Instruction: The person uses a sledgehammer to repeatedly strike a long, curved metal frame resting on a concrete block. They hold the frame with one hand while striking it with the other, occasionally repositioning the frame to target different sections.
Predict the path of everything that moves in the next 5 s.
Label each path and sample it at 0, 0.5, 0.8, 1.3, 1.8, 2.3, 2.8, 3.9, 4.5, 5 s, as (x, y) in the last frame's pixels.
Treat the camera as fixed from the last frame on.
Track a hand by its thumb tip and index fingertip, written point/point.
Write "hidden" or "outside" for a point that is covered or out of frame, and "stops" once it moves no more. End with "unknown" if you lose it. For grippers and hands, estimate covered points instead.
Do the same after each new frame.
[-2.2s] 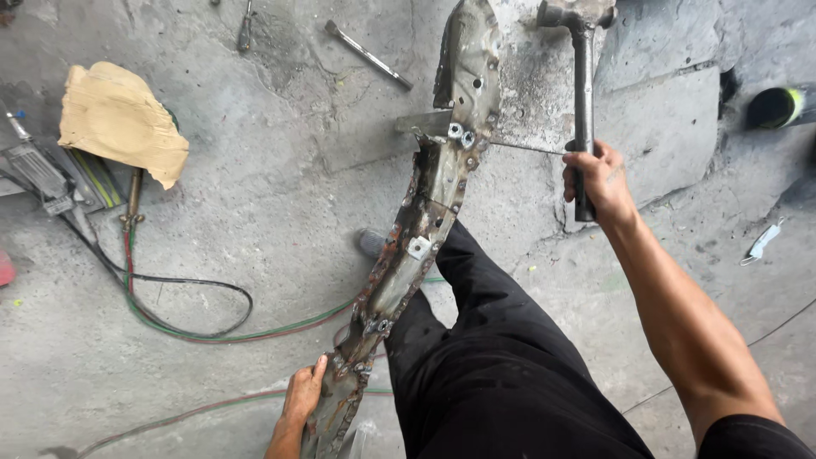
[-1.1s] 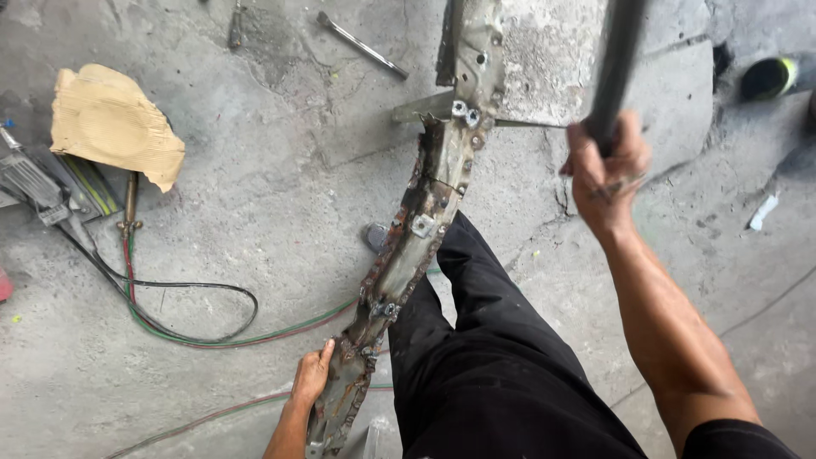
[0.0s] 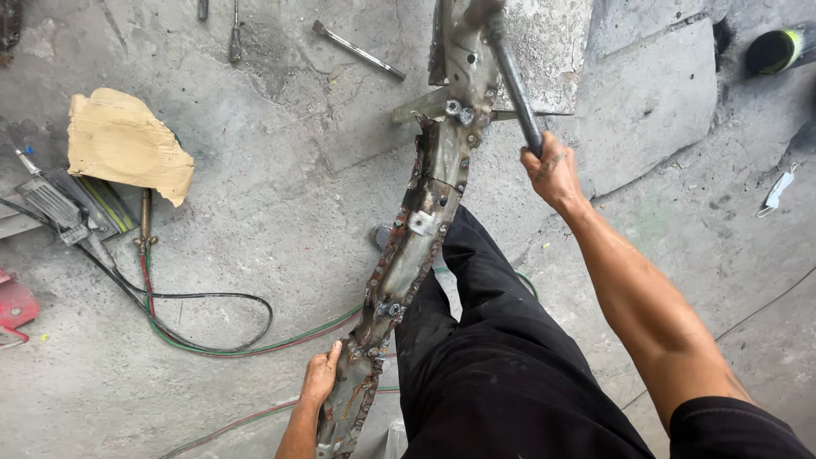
sledgehammer with a metal handle: (510, 74) (572, 63) (535, 66) (520, 60) (544, 63) (527, 64) (530, 71) (553, 99) (568, 121) (570, 128)
right hand: (530, 140)/(534, 144) (541, 114)/(547, 123) (533, 134)/(548, 144) (546, 114)/(539, 128) (545, 114)/(545, 124) (547, 121)/(546, 128) (548, 127)/(546, 132) (554, 161)/(565, 171) (554, 186)/(565, 196) (552, 197)/(560, 207)

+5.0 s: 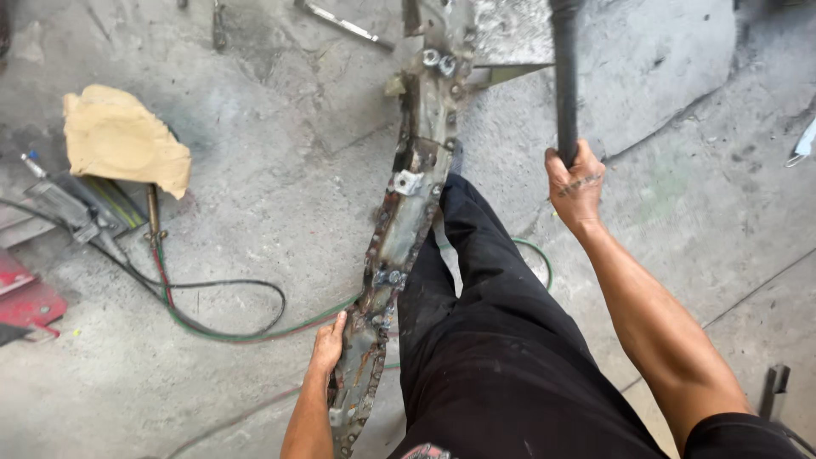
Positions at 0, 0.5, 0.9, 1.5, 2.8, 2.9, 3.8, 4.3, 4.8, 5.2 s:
sledgehammer with a metal handle: (565, 74) (551, 93) (513, 97) (526, 93) (553, 29) (548, 31) outside outside outside outside
left hand: (342, 313)/(342, 340) (345, 310)/(347, 336) (346, 310)/(345, 337) (344, 307)/(341, 338) (341, 314)/(347, 338) (342, 315)/(347, 337) (335, 314)/(340, 340) (332, 310)/(336, 334) (325, 309)/(324, 338) (322, 299)/(325, 320)
right hand: (550, 153)/(560, 163) (542, 159)/(551, 172) (535, 170)/(539, 176) (543, 168)/(545, 172) (539, 98)/(544, 113) (529, 94)/(532, 107) (550, 17)/(550, 32) (545, 25)/(547, 42) (538, 28)/(540, 42) (506, 20)/(519, 35)

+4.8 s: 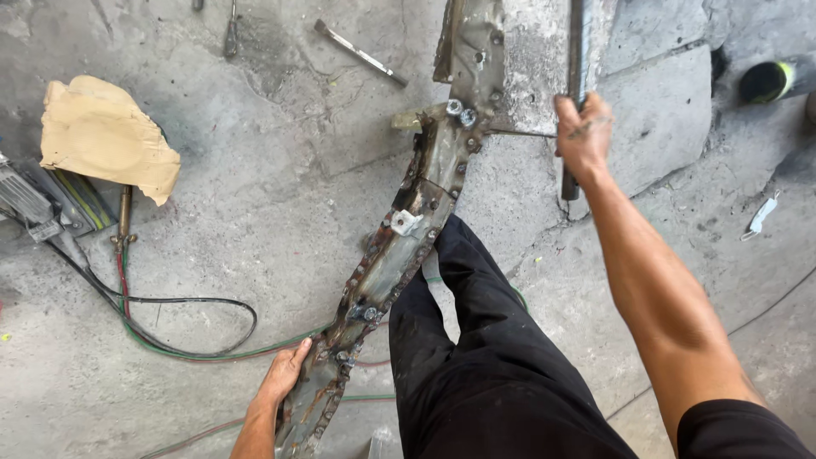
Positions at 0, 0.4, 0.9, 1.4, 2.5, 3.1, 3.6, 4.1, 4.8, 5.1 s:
sledgehammer with a metal handle: (578, 61) (539, 49) (546, 38) (550, 49) (542, 106) (542, 106) (542, 106) (535, 107) (597, 96) (530, 100)
long curved metal frame: (404, 233) (403, 230) (404, 217) (404, 213) (402, 215) (401, 216) (399, 226) (422, 241) (433, 240) (424, 238)
left hand: (307, 342)/(301, 371) (306, 331)/(305, 352) (295, 319)/(281, 348) (291, 316)/(282, 342) (301, 360)/(296, 372) (304, 359)/(296, 384) (314, 347)/(318, 371) (351, 352)/(350, 381) (365, 353)/(369, 380) (355, 350)/(356, 380)
right hand: (563, 105)/(562, 118) (534, 92)/(543, 108) (547, 77)/(545, 90) (541, 79)/(543, 93) (441, 261)/(450, 231) (403, 263)/(424, 239) (422, 263)/(427, 249) (522, 134)/(530, 136) (579, 150)/(591, 154) (546, 157)/(551, 160)

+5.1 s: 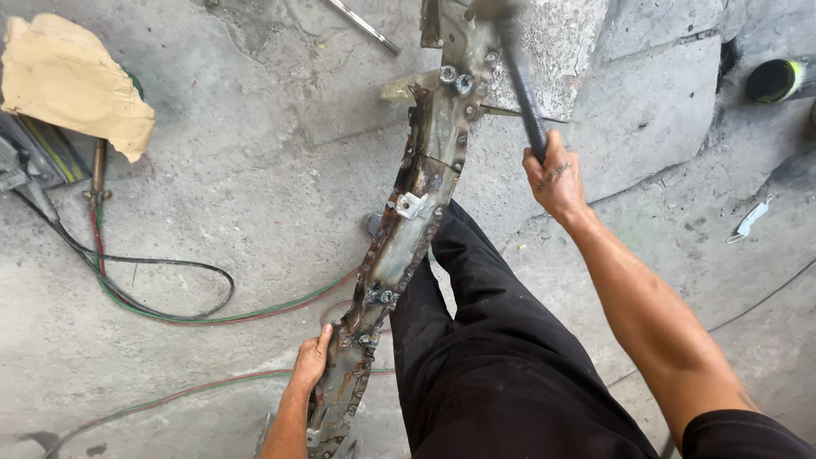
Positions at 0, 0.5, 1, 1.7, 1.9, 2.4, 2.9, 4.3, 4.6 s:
sledgehammer with a metal handle: (520, 74) (604, 74) (555, 77) (646, 73) (563, 57) (599, 66) (610, 83) (587, 84) (584, 71)
long curved metal frame: (408, 217) (400, 219) (405, 218) (417, 217) (420, 219) (417, 222) (419, 220) (426, 216) (426, 214)
left hand: (328, 326)/(327, 355) (320, 328)/(318, 355) (320, 328)/(314, 359) (347, 335)/(345, 363) (349, 338)/(350, 366) (350, 337)/(347, 369) (352, 335)/(351, 366) (363, 342)/(360, 373) (358, 337)/(359, 363)
right hand: (536, 140)/(541, 144) (567, 133)/(574, 141) (544, 134)/(559, 145) (596, 124)/(607, 133) (567, 111)/(568, 120) (577, 114)/(593, 124) (585, 128)/(602, 137) (572, 121)/(591, 138) (580, 124)/(600, 139)

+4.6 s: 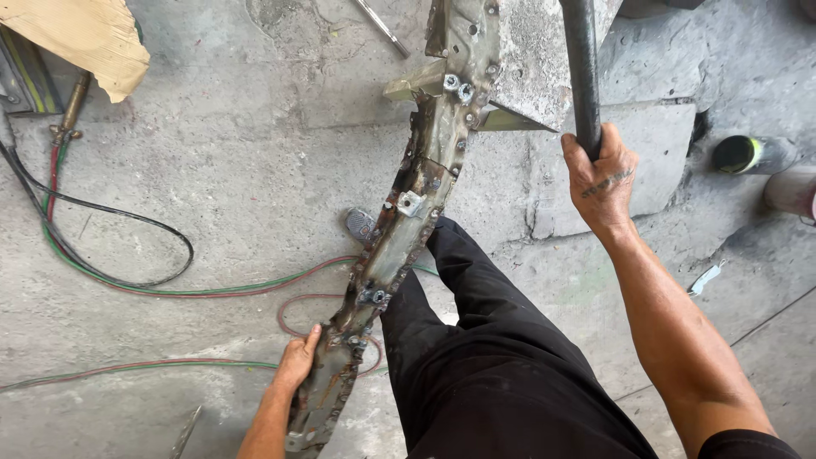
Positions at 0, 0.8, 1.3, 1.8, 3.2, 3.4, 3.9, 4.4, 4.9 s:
sledgehammer with a metal handle: (583, 71) (532, 91) (541, 94) (551, 112) (551, 117) (549, 100) (563, 102) (578, 102) (586, 101)
long curved metal frame: (408, 215) (379, 206) (375, 202) (371, 204) (371, 196) (368, 193) (366, 198) stops
left hand: (317, 326)/(312, 355) (248, 300)/(239, 331) (246, 296)/(232, 330) (245, 296)/(236, 328) (239, 286)/(228, 317) (238, 285)/(228, 311) (236, 288)/(227, 313) (235, 288)/(233, 306) (235, 288)/(225, 317)
right hand: (569, 135)/(586, 153) (541, 151)/(542, 164) (528, 153)/(539, 164) (532, 170)/(535, 179) (534, 163)/(539, 174) (542, 158)/(542, 166) (542, 151)/(544, 162) (555, 144)/(560, 158) (561, 141)/(560, 154)

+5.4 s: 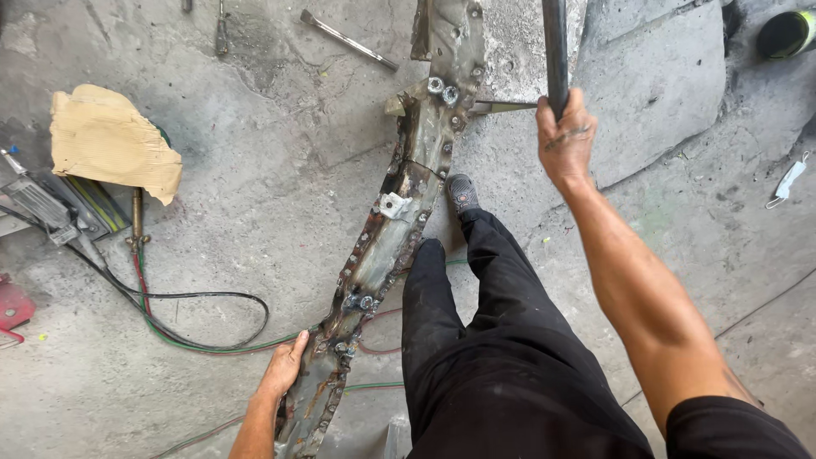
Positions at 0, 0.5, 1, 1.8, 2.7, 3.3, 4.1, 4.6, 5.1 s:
sledgehammer with a metal handle: (556, 54) (563, 39) (540, 18) (568, 92) (558, 116) (526, 127) (508, 123) (544, 139) (514, 118)
long curved metal frame: (393, 218) (391, 217) (385, 213) (383, 212) (385, 198) (389, 196) (389, 195) (390, 194) (397, 171)
left hand: (304, 334)/(303, 361) (302, 330)/(305, 355) (295, 323)/(294, 352) (296, 322)/(292, 349) (298, 313)/(297, 340) (305, 312)/(302, 341) (313, 311)/(310, 340) (303, 311)/(299, 345) (318, 291)/(312, 321)
right hand: (547, 100)/(554, 111) (549, 83)/(551, 90) (537, 52)/(540, 55) (546, 143)/(553, 150) (549, 184)/(551, 190) (532, 197)/(532, 205) (521, 190)/(522, 201) (535, 198)/(543, 206) (524, 193)/(538, 201)

